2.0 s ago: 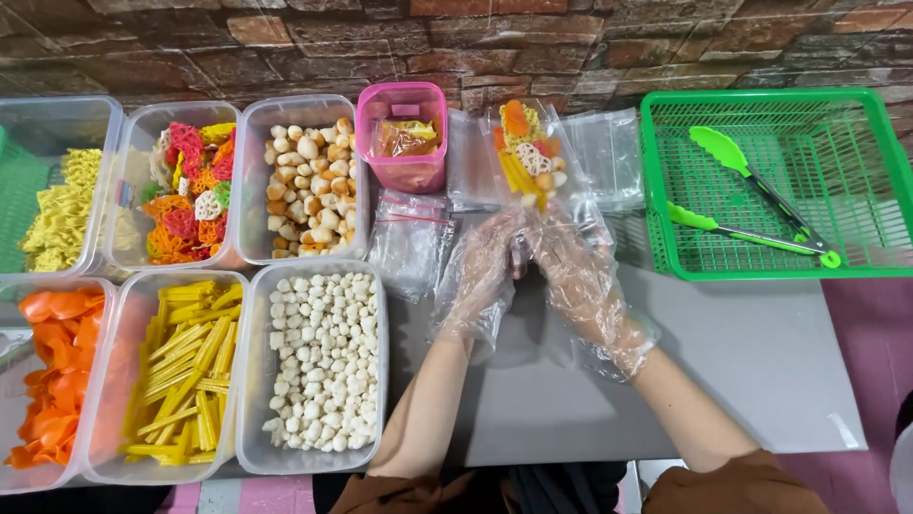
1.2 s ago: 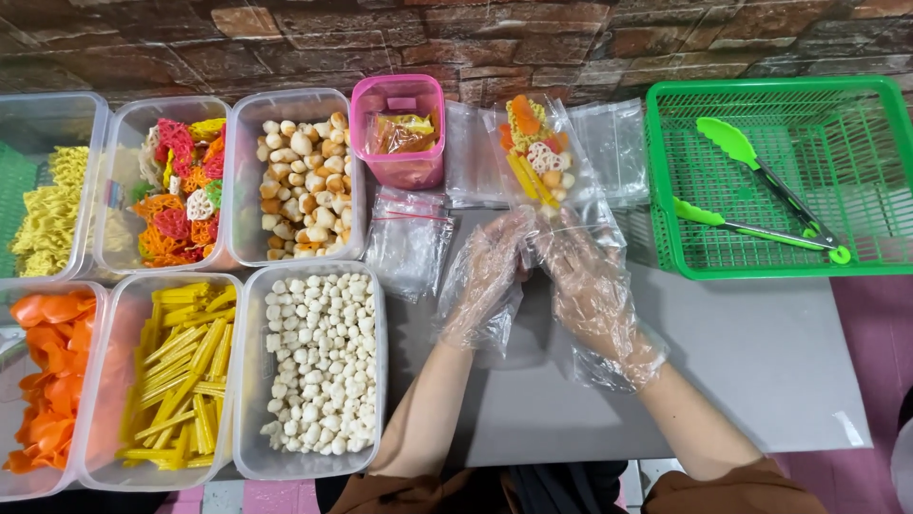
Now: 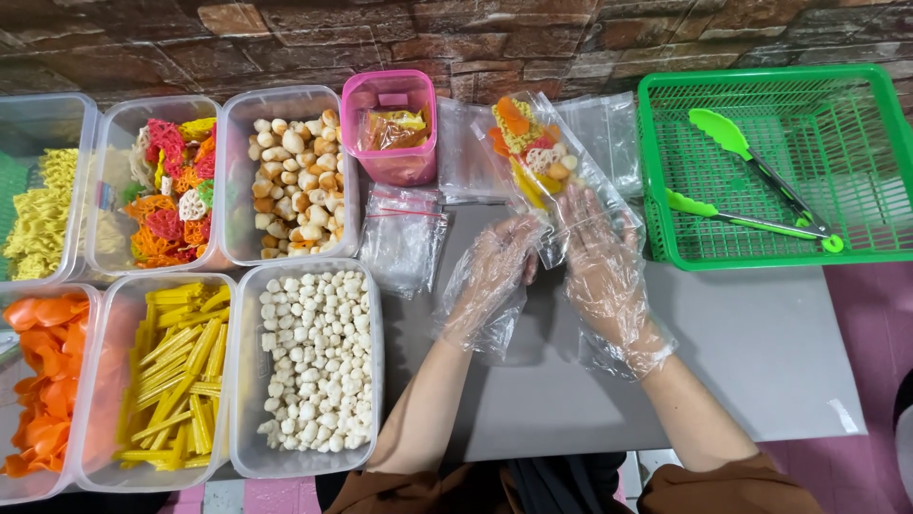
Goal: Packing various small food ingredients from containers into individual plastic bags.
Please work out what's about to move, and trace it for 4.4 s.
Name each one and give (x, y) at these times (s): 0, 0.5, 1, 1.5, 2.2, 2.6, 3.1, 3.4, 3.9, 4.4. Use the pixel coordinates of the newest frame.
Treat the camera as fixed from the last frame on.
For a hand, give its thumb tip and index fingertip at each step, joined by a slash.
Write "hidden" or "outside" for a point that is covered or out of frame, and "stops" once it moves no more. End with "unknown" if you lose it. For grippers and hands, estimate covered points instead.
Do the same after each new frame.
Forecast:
clear plastic bag of mixed colorful snacks: (542, 161) (543, 162) (540, 164) (539, 161) (527, 166) stops
left hand: (536, 220)/(533, 250) (542, 222)/(536, 253) (537, 214)/(540, 246) (535, 211)/(538, 217) (516, 199)/(526, 204) (504, 206)/(526, 215) (505, 206)/(521, 207) (512, 207)/(521, 203) (514, 212)/(517, 199) (519, 208)/(525, 199)
right hand: (587, 262)/(559, 199) (584, 242)/(559, 196) (575, 261)/(563, 210) (565, 241)/(559, 196) (574, 267)/(541, 233) (561, 272)/(518, 234) (562, 261)/(511, 209) (561, 268)/(528, 213) (555, 264)/(518, 201) (556, 263)/(516, 224)

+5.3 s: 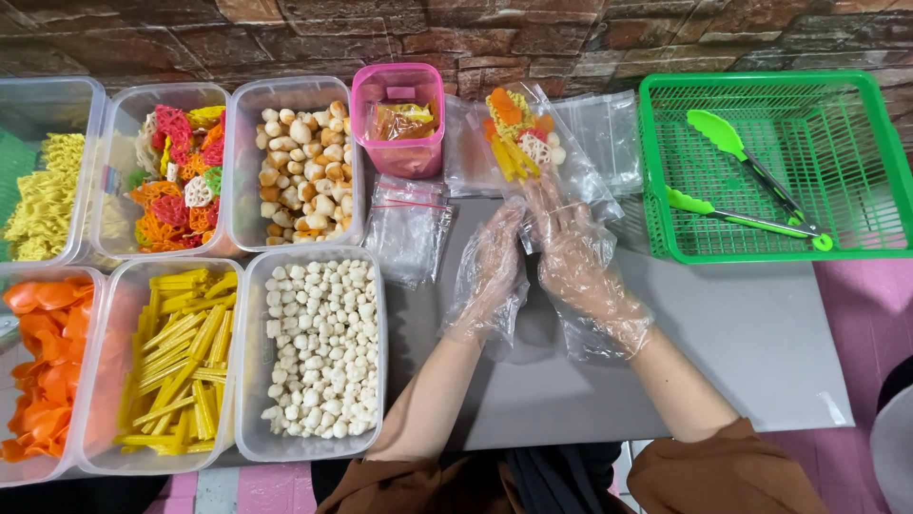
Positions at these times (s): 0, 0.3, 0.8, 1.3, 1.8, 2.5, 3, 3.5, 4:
left hand: (527, 212)/(525, 200) (526, 201)/(524, 193) (522, 215)/(526, 209) (489, 220)/(514, 211) (536, 231)/(523, 206) (525, 252)/(530, 212) (521, 256)/(534, 207) (536, 207)/(541, 204) (534, 197)/(541, 199)
right hand: (543, 234)/(531, 174) (542, 235)/(530, 191) (551, 236)/(529, 193) (545, 239)/(524, 196) (550, 241)/(527, 193) (562, 223)/(527, 177) (559, 234)/(536, 176) (561, 228)/(542, 177) (552, 232)/(530, 185)

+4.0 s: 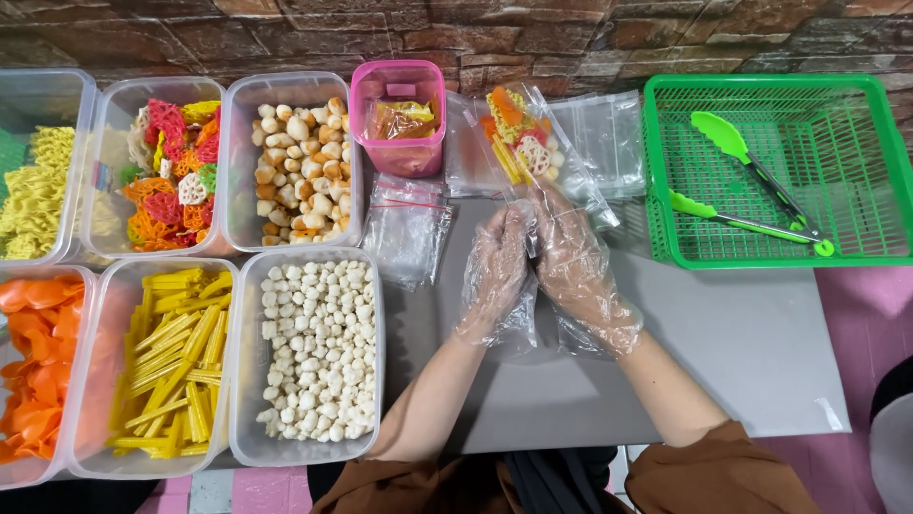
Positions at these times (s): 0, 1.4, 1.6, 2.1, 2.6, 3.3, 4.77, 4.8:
left hand: (538, 202)/(544, 203) (543, 207)/(551, 244) (546, 211)/(556, 247) (538, 211)/(554, 245) (529, 216)/(547, 245) (512, 209)/(526, 219) (532, 216)/(543, 235) (533, 217)/(543, 235)
right hand: (554, 236)/(533, 189) (566, 206)/(570, 174) (549, 199)/(554, 183) (553, 190)/(557, 184) (537, 190)/(538, 176) (532, 224)/(532, 205) (566, 225)/(561, 208) (571, 220)/(567, 202)

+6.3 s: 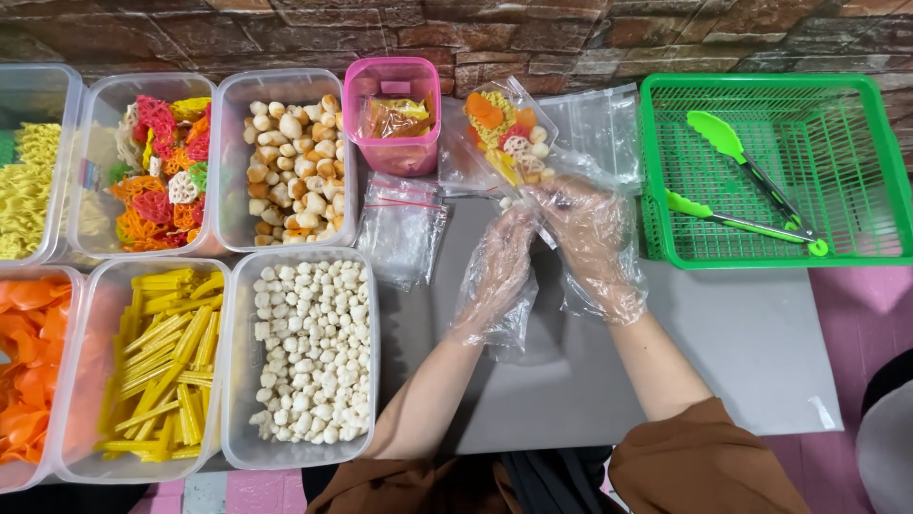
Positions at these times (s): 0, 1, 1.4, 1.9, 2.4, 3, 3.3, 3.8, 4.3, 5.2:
clear plastic bag of mixed colorful snacks: (521, 148) (522, 150) (532, 152) (535, 152) (533, 160) (539, 159) (540, 159) (524, 164) (516, 161) (521, 153)
small zip bag of white balls: (508, 204) (508, 204) (508, 204) (508, 204) (508, 204) (522, 219) (522, 219) (468, 220) (476, 222) (542, 259)
left hand: (514, 268)/(529, 208) (538, 222)/(534, 214) (542, 220)/(539, 219) (550, 208)/(550, 217) (497, 220)/(496, 219) (506, 207)/(481, 188) (499, 195)/(478, 181) (444, 197)/(433, 189) (447, 200)/(434, 192) (522, 217)/(505, 202)
right hand: (561, 216)/(566, 210) (584, 224)/(531, 190) (573, 223)/(558, 189) (587, 213)/(589, 171) (613, 233)/(569, 221) (615, 237)/(576, 221) (614, 233)/(572, 219) (588, 252)/(548, 240) (566, 258)/(545, 246) (556, 246)/(560, 223)

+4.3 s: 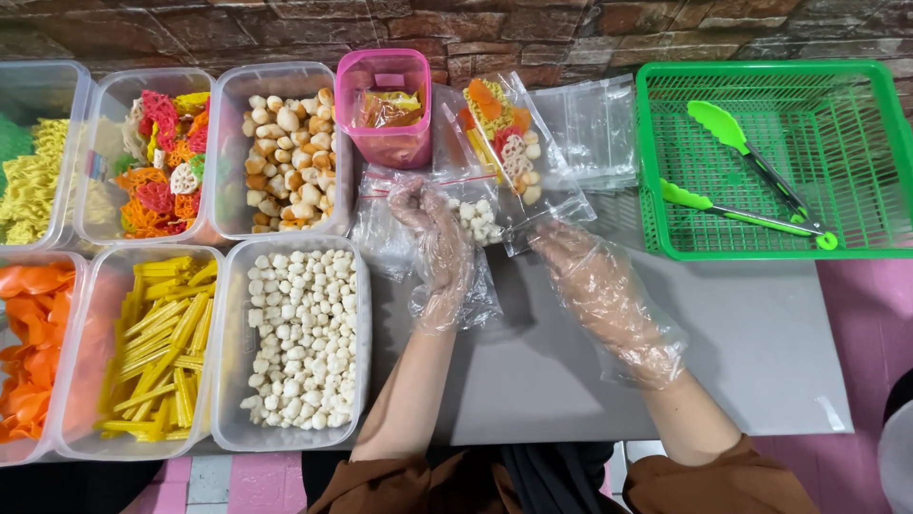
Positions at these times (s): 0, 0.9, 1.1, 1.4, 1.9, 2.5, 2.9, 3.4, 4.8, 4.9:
small zip bag of white balls: (472, 214) (534, 249) (548, 263) (546, 265) (542, 253) (541, 257) (547, 256) (541, 252) (565, 247) (566, 251)
left hand: (442, 192)/(429, 184) (510, 204)/(493, 189) (548, 217)/(543, 199) (552, 219)/(548, 223) (537, 205)/(534, 203) (539, 214)/(543, 212) (554, 219)/(555, 211) (545, 223)/(539, 210) (494, 203)/(501, 207) (489, 200)/(497, 211)
right hand: (559, 249)/(538, 236) (549, 236)/(553, 213) (561, 232)/(566, 215) (565, 227)/(564, 215) (559, 229)/(548, 213) (553, 235)/(556, 214) (568, 231)/(564, 218) (566, 238)/(566, 240) (590, 263)/(573, 254) (590, 270)/(574, 264)

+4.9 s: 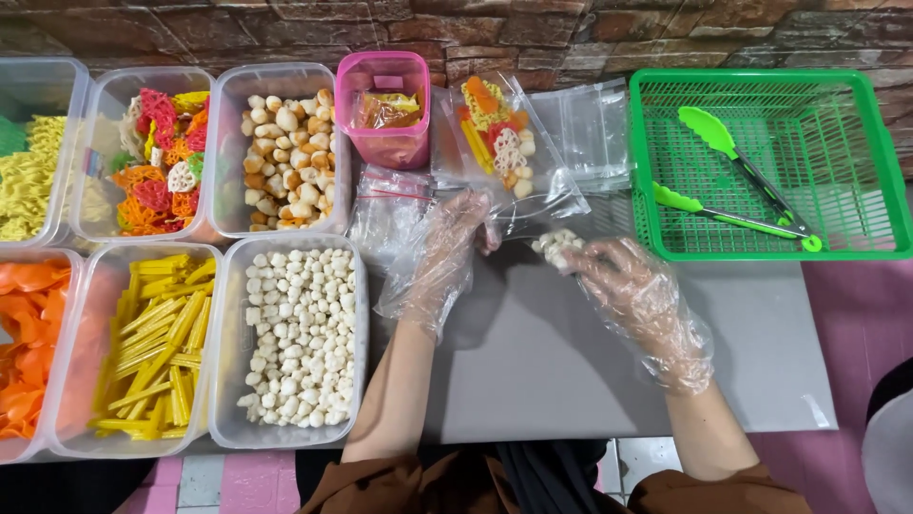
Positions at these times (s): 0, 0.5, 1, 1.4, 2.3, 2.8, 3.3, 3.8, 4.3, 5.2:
small zip bag of white balls: (561, 250) (550, 265) (533, 208) (522, 178) (519, 185) (509, 161) (507, 168) (520, 168) (518, 168) (522, 160)
right hand: (585, 268)/(569, 263) (578, 295)/(573, 291) (538, 239)/(534, 243) (542, 202)/(542, 209) (530, 212)/(539, 181) (531, 168)/(533, 152) (524, 203)/(503, 160) (540, 213)/(534, 135) (546, 193)/(562, 181) (593, 226)/(549, 205)

